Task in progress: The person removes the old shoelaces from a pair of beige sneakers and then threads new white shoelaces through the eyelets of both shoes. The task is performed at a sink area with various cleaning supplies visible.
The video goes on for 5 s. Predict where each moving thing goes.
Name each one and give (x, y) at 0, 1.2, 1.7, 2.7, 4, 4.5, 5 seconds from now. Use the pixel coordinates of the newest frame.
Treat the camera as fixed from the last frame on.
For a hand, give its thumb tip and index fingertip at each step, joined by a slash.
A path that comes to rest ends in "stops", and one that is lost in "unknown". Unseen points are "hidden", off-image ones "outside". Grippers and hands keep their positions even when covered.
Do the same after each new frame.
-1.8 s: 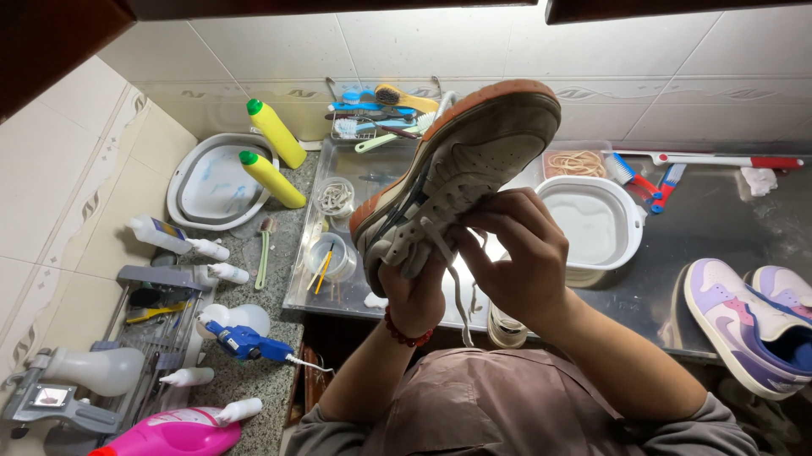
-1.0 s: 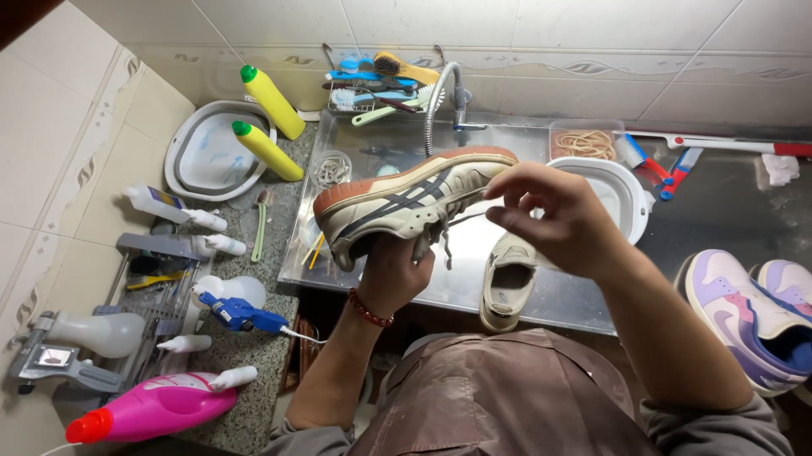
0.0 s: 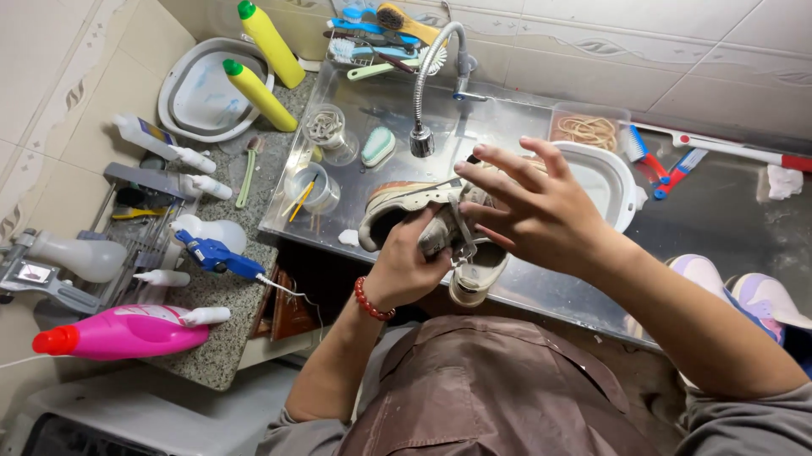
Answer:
beige sneaker with dark stripes: (438, 209) (366, 207) (342, 176) (364, 161) (375, 145) (333, 133) (349, 138)
old off-white shoelace: (462, 231) (366, 208) (336, 171) (334, 179) (357, 175) (343, 206) (341, 156)
left hand: (448, 251)/(449, 207) (362, 246)/(372, 216) (317, 233)/(326, 211) (316, 180)/(318, 158) (338, 161)/(351, 156) (305, 168)/(303, 146) (325, 196)/(319, 165)
right hand: (486, 221)/(470, 202) (383, 210)/(375, 196) (372, 211)/(375, 204) (359, 243)/(355, 236) (373, 259)/(383, 258) (387, 306)/(389, 289) (369, 191)/(374, 186)

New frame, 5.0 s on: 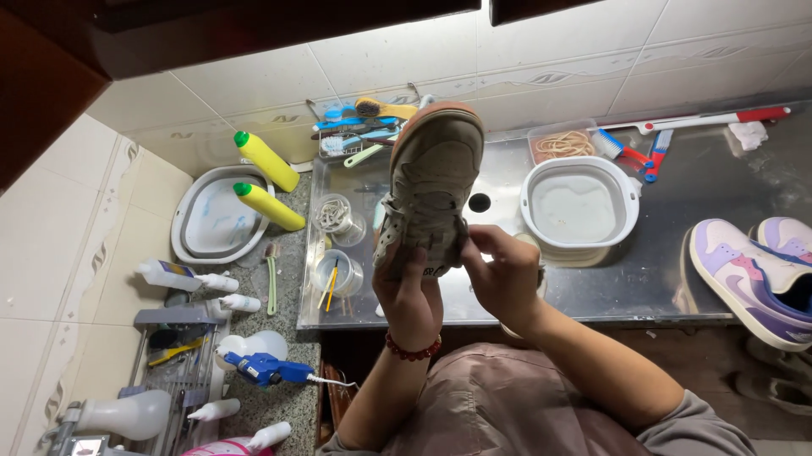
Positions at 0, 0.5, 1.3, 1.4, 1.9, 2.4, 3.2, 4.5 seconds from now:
beige sneaker with dark stripes: (429, 196) (436, 213) (462, 207) (466, 210) (467, 206) (454, 220) (465, 202) (482, 185)
old off-white shoelace: (425, 215) (464, 213) (460, 215) (453, 215) (448, 251) (444, 224) (470, 222) (491, 228)
left hand: (421, 256)/(406, 229) (458, 247)/(451, 224) (441, 258)/(424, 253) (458, 251)/(426, 243) (456, 203)/(446, 199) (424, 235)/(422, 235) (478, 246)/(447, 232) (402, 292)/(368, 203)
right hand: (463, 238)/(464, 232) (489, 229)/(497, 218) (514, 196)/(516, 185) (507, 198)/(507, 187) (493, 186)/(493, 178) (491, 197)/(494, 194) (511, 180)/(519, 179) (545, 159)/(546, 163)

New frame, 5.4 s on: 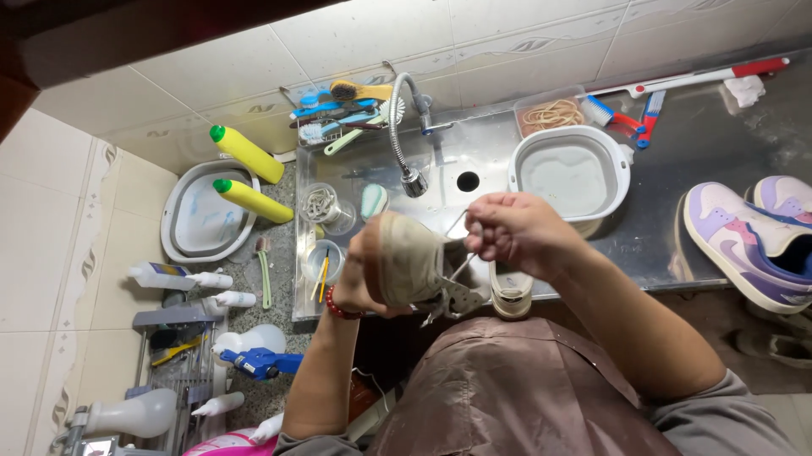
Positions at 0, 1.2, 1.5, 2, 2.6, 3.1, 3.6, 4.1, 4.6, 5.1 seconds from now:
beige sneaker with dark stripes: (425, 269) (435, 286) (403, 289) (388, 277) (412, 284) (417, 274) (410, 259) (418, 274) (375, 254) (402, 277)
old off-white shoelace: (457, 266) (439, 289) (459, 267) (440, 247) (421, 283) (442, 267) (444, 251) (441, 268) (420, 265) (426, 280)
left hand: (412, 308)/(413, 233) (419, 292)/(416, 235) (402, 307)/(398, 237) (392, 307)/(395, 236) (393, 315)/(399, 226) (424, 302)/(387, 233) (422, 284)/(379, 228) (428, 298)/(381, 236) (401, 286)/(366, 232) (409, 284)/(374, 242)
right hand: (476, 205)/(477, 220) (461, 276)/(459, 272) (560, 202)/(555, 203) (512, 203)/(523, 198) (430, 263)/(427, 254) (463, 251)/(453, 261) (478, 254)/(471, 262) (443, 266)/(440, 275) (495, 320)/(500, 324) (435, 258)/(434, 266)

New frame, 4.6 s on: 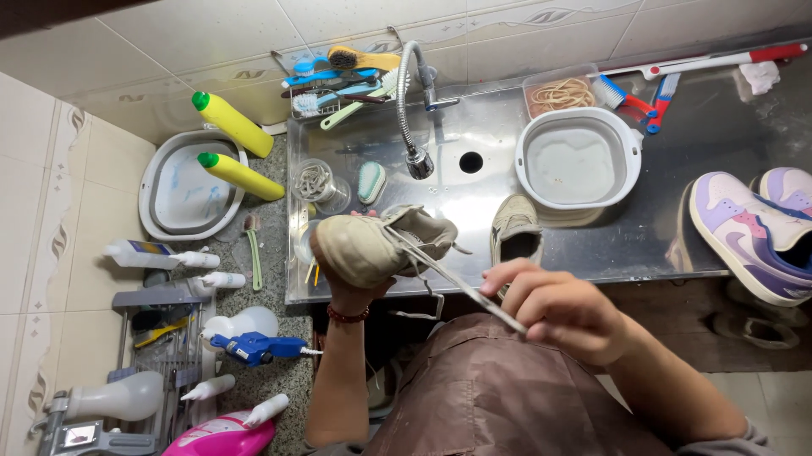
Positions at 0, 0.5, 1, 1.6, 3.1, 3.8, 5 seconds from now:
beige sneaker with dark stripes: (381, 247) (408, 271) (367, 252) (407, 292) (442, 301) (435, 290) (416, 289)
old off-white shoelace: (438, 269) (437, 278) (435, 287) (441, 294) (466, 295) (455, 269) (451, 265)
left hand: (408, 281)/(371, 224) (416, 278)/(379, 234) (361, 273)/(337, 234) (397, 295)/(399, 244) (399, 318)/(447, 227) (421, 314)/(423, 221) (391, 328)/(399, 240)
right hand: (520, 331)/(523, 333) (448, 255)/(445, 263) (556, 341)/(549, 335) (449, 295)/(447, 285) (476, 296)/(483, 287) (493, 226)/(496, 224) (530, 217)/(543, 189)

